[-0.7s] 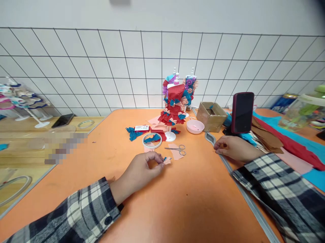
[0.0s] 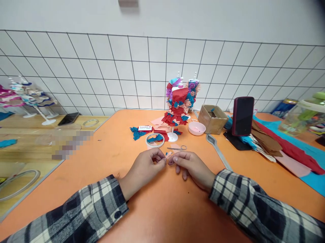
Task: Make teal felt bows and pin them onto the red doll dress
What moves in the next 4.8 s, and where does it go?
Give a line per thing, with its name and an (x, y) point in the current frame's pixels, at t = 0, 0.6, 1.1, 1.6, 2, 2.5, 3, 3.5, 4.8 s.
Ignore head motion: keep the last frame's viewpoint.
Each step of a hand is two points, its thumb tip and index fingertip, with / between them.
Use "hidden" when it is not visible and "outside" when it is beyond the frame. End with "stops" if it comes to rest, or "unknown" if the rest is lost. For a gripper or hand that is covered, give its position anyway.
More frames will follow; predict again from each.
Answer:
small teal and pink felt bow: (169, 156) (170, 159) (171, 160) (172, 157) (172, 157) (176, 178) (177, 180) (174, 162) (175, 168)
left hand: (163, 161)/(165, 162) (166, 163)/(168, 166) (168, 164)/(171, 168) (169, 159)/(170, 162) (168, 160)/(170, 162) (166, 173)/(173, 180) (169, 175)/(175, 181) (169, 165)/(171, 167) (168, 163)/(176, 163)
right hand: (171, 161)/(170, 165) (169, 164)/(171, 168) (169, 164)/(173, 168) (172, 160)/(170, 161) (173, 165)/(172, 166) (177, 171)/(171, 169) (176, 172)/(178, 173) (175, 169)/(176, 171) (174, 170)/(175, 166)

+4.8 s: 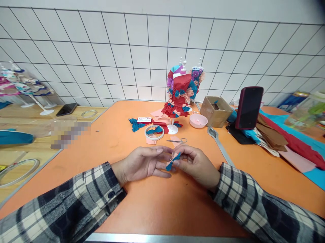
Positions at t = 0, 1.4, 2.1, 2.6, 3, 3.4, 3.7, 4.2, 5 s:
small teal and pink felt bow: (173, 161) (175, 158) (174, 160) (174, 156) (171, 157) (170, 159) (169, 157) stops
left hand: (165, 156)/(174, 155) (174, 165)/(174, 165) (172, 163)/(169, 163) (170, 160)/(168, 162) (171, 166)/(170, 147) (173, 162)/(173, 163) (170, 159)/(171, 160) (167, 159)/(169, 158) (168, 156)/(170, 157)
right hand: (172, 162)/(173, 159) (173, 161)/(175, 159) (174, 166)/(170, 159) (179, 158)/(170, 150) (177, 155)/(174, 156) (176, 160)/(173, 160) (174, 158)/(171, 151) (174, 158)/(172, 151) (175, 157)/(174, 154)

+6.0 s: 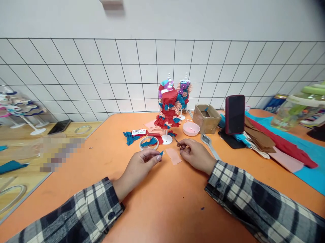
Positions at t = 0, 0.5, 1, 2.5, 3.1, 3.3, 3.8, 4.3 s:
small teal and pink felt bow: (161, 154) (163, 157) (165, 160) (165, 164) (163, 159) (161, 154) (159, 155) (169, 168)
small metal scissors: (179, 144) (172, 168) (173, 171) (174, 175) (179, 159) (184, 154) (185, 152) (180, 150)
left hand: (162, 157)/(162, 158) (163, 160)/(162, 160) (166, 163)/(165, 164) (164, 167)/(164, 169) (164, 160)/(166, 161) (162, 156)/(165, 155) (159, 154)/(163, 152) (168, 169)/(172, 158)
right hand: (182, 153)/(179, 148) (169, 181)/(172, 175) (171, 183)/(175, 180) (171, 187)/(172, 186) (179, 171)/(180, 162) (185, 162)/(188, 153) (186, 162)/(186, 151) (172, 170)/(167, 167)

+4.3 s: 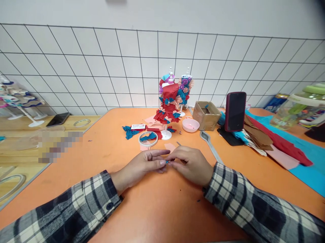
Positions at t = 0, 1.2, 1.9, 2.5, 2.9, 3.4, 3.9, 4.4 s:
small teal and pink felt bow: (167, 162) (166, 159) (165, 159) (165, 159) (160, 153) (159, 152) (155, 144) (149, 143)
small metal scissors: (179, 144) hidden (183, 147) (183, 153) (183, 147) (181, 138) (177, 149) (172, 150)
left hand: (167, 163)/(171, 152) (168, 164)/(167, 162) (166, 163)/(166, 165) (165, 163)/(166, 164) (162, 157)/(160, 158) (160, 155)/(157, 155) (156, 147)/(156, 147) (148, 143)/(149, 145)
right hand: (170, 163)/(166, 161) (170, 162)/(167, 150) (187, 148)/(184, 148) (196, 154)/(193, 158) (198, 155)/(190, 153) (186, 148)/(182, 141) (185, 153)/(177, 151) (173, 148)/(163, 145)

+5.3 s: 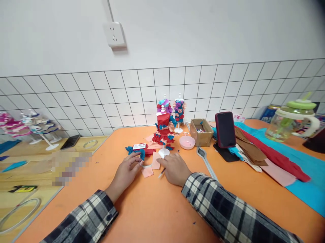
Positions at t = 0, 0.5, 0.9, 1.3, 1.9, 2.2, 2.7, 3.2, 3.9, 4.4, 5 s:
small teal and pink felt bow: (141, 161) (152, 169) (160, 178) (153, 171) hidden hidden hidden hidden hidden (153, 177) (154, 178)
small metal scissors: (162, 172) (166, 164) (168, 163) (163, 166) hidden hidden hidden hidden (170, 157) (171, 165) (162, 192)
thin white tape roll: (137, 157) (148, 160) (148, 160) (148, 159) (148, 158) (149, 160) stops
teal felt scrap: (141, 155) (151, 161) stops
left hand: (142, 162)/(143, 163) (150, 171)/(152, 171) (158, 180)/(162, 181) (153, 173)/(154, 173) (149, 168)/(149, 170) (150, 169)/(150, 171) (148, 171)/(149, 172) (150, 167)/(151, 169) (146, 160)/(146, 160) (155, 177)/(155, 177) (157, 183)/(154, 184)
right hand: (166, 168)/(159, 161) (170, 164)/(162, 160) (170, 163)/(161, 159) (168, 164)/(159, 156) (165, 166)/(157, 163) (168, 166)/(159, 162) (166, 167)/(158, 165) (164, 168)/(157, 166) (170, 157)/(164, 154) (169, 174)/(162, 170) (162, 207)/(163, 195)

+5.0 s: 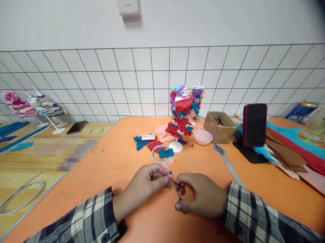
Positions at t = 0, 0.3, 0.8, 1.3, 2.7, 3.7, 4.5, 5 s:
small teal and pink felt bow: (170, 173) (171, 177) (170, 183) (174, 187) (169, 172) stops
small metal scissors: (177, 190) (180, 196) (180, 193) (186, 202) hidden (206, 168) stops
left hand: (173, 180)/(169, 180) (174, 183)/(170, 185) (174, 189)/(168, 191) (178, 194)/(170, 194) (170, 172)/(175, 172) (171, 174)/(174, 171) (173, 177)/(173, 168) (172, 177)/(171, 172)
right hand: (178, 208)/(179, 193) (179, 210)/(179, 195) (182, 217)/(180, 204) (183, 221)/(186, 211) (187, 171)/(182, 173) (198, 145)/(192, 142) (204, 136)/(199, 134) (228, 123)/(227, 118)

